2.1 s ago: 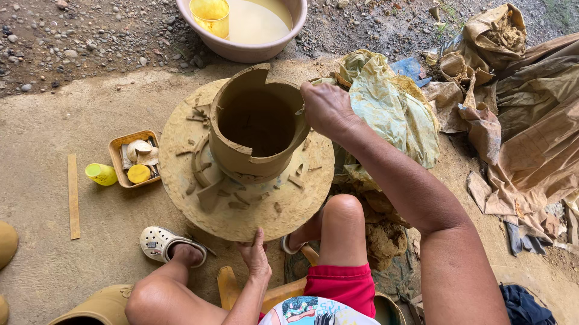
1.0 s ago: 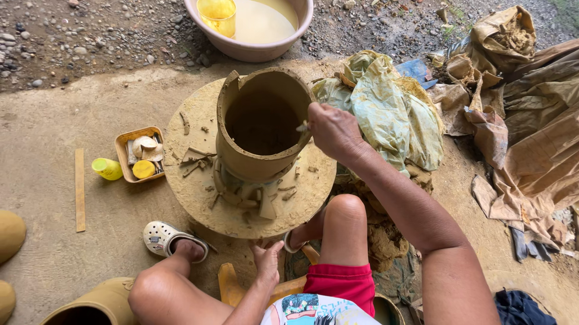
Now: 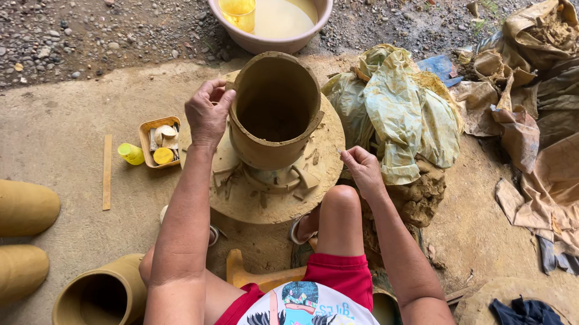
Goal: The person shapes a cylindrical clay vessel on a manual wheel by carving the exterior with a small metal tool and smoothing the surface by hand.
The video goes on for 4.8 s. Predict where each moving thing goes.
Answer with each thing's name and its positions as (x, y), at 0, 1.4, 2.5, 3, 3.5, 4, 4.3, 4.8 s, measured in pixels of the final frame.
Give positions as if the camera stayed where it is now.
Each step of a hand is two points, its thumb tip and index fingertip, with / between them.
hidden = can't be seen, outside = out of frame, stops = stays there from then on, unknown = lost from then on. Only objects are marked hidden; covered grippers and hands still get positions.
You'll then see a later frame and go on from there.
small metal knife: hidden (323, 149) (320, 145) (296, 135) (302, 131) (302, 133) (300, 139) (301, 158)
left hand: (233, 92)/(227, 84) (212, 190)/(210, 191) (207, 202)/(201, 202) (200, 199)/(199, 193) (213, 207)/(203, 201) (214, 208)/(202, 204) (215, 209)/(202, 205) (234, 215)/(222, 213)
right hand: (343, 153)/(342, 160) (327, 135)/(325, 141) (324, 152)/(321, 147) (305, 141)/(303, 132) (310, 133)/(311, 129) (306, 136)/(308, 132) (303, 142)/(305, 138) (287, 163)/(307, 164)

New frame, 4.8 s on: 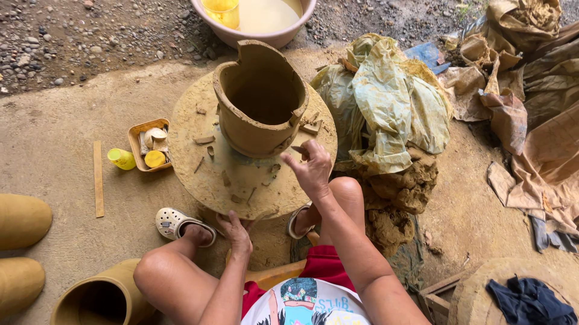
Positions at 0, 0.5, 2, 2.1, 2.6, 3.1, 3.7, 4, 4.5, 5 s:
small metal knife: (295, 148) (255, 141) (244, 118) (245, 117) (246, 123) (246, 134) (252, 232) (284, 151) (276, 143) (273, 138)
left hand: (231, 211)/(219, 209) (285, 208)/(282, 206) (269, 207)/(244, 205) (270, 208)/(242, 209) (270, 208)/(235, 212) (277, 213)/(240, 217) (230, 202)/(234, 199) (241, 204)/(201, 194) (251, 207)/(209, 199) (252, 207)/(210, 199)
right hand: (281, 154)/(301, 154) (269, 142)/(264, 137) (256, 115)/(250, 112) (258, 114)/(253, 112) (261, 120)/(251, 115) (256, 128)/(254, 125) (271, 237)/(265, 235) (284, 162)/(286, 148) (277, 153)/(278, 148) (274, 149)/(274, 143)

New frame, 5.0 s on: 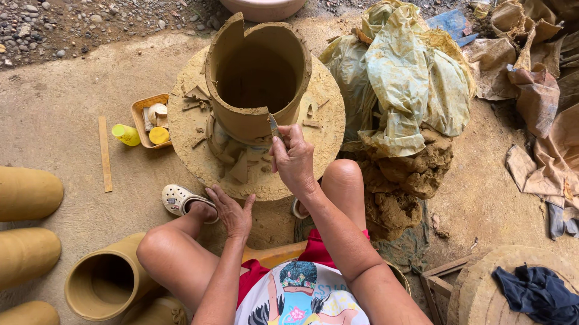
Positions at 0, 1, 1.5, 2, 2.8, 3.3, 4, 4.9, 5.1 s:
small metal knife: (274, 126) (269, 123) (269, 123) (268, 199) (271, 125) (269, 126) (263, 180) (287, 114) (306, 117)
left hand: (255, 195)/(212, 185) (256, 196)/(214, 187) (257, 197)/(214, 189) (270, 200)/(266, 190) (251, 116)/(249, 105) (250, 119)/(248, 106) (244, 175)/(244, 174) (239, 142)/(230, 137) (255, 132)/(244, 105)
right hand: (275, 138)/(275, 132) (269, 136)/(270, 130) (272, 131)/(272, 125) (274, 199)/(273, 195) (273, 137)/(272, 127) (267, 134)/(266, 129) (284, 185)/(279, 182) (282, 131)/(287, 116) (305, 124)/(306, 124)

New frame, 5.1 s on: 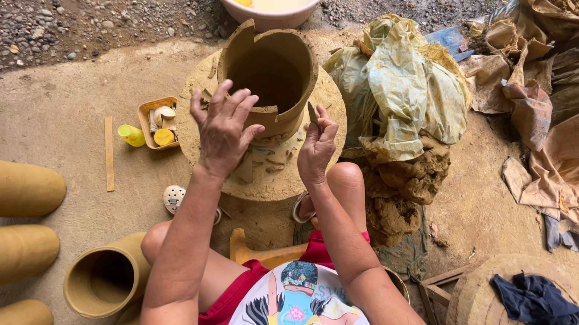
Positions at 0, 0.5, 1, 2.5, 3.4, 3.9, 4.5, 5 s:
small metal knife: (313, 114) (315, 101) (285, 111) (285, 110) (284, 110) (285, 118) (282, 120) (295, 115)
left hand: (263, 126)/(254, 99) (262, 117)/(261, 102) (273, 108)/(278, 96) (282, 113)/(279, 98) (265, 110)/(275, 83) (264, 114)/(272, 87) (269, 115)/(273, 87) (272, 117)/(273, 88)
right hand: (311, 120)/(312, 120) (313, 113)/(314, 108) (289, 123)/(290, 122) (286, 123)/(289, 126) (284, 124)/(288, 129) (284, 127)/(288, 132) (283, 130)/(287, 135) (297, 126)/(299, 128)

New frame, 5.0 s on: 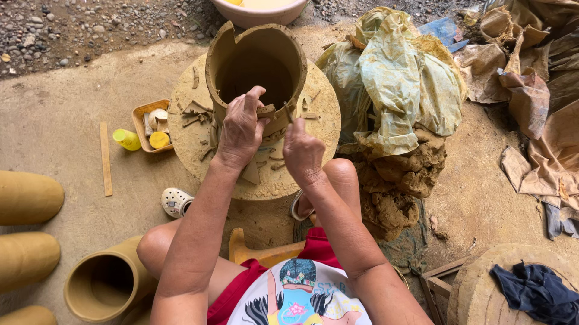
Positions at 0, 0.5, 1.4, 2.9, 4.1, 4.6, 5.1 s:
small metal knife: (289, 114) (284, 115) (277, 118) (292, 136) (266, 118) (272, 124) (278, 130)
left hand: (265, 117)/(263, 88) (278, 176)/(276, 159) (223, 186)/(204, 167) (208, 176)/(197, 164) (257, 187)/(257, 183) stops
right hand: (291, 125)/(293, 127) (277, 168)/(272, 154) (282, 124)/(281, 132) (297, 138)/(300, 147) (273, 117)/(277, 123) (278, 110)/(277, 122) (289, 127)/(287, 132)

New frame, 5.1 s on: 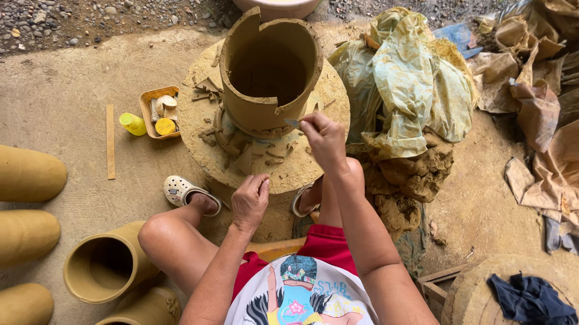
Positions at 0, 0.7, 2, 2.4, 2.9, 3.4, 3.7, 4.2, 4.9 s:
small metal knife: (292, 123) (281, 109) (288, 114) (280, 170) (297, 105) (301, 102) (296, 104) (298, 104) (294, 111)
left hand: (267, 180)/(267, 176) (268, 181)/(267, 177) (266, 173)/(268, 167) (281, 172)/(275, 167) (281, 217)/(276, 185) (285, 215)/(285, 185) (288, 214)/(289, 184) (293, 214)/(294, 185) (295, 214)/(295, 184)
right hand: (303, 121)/(300, 126) (292, 104)/(295, 111) (294, 110)/(295, 116) (289, 171)/(291, 167) (302, 113)/(301, 117) (307, 112)/(305, 118) (302, 113)/(302, 117) (306, 112)/(304, 119) (296, 117)/(295, 124)

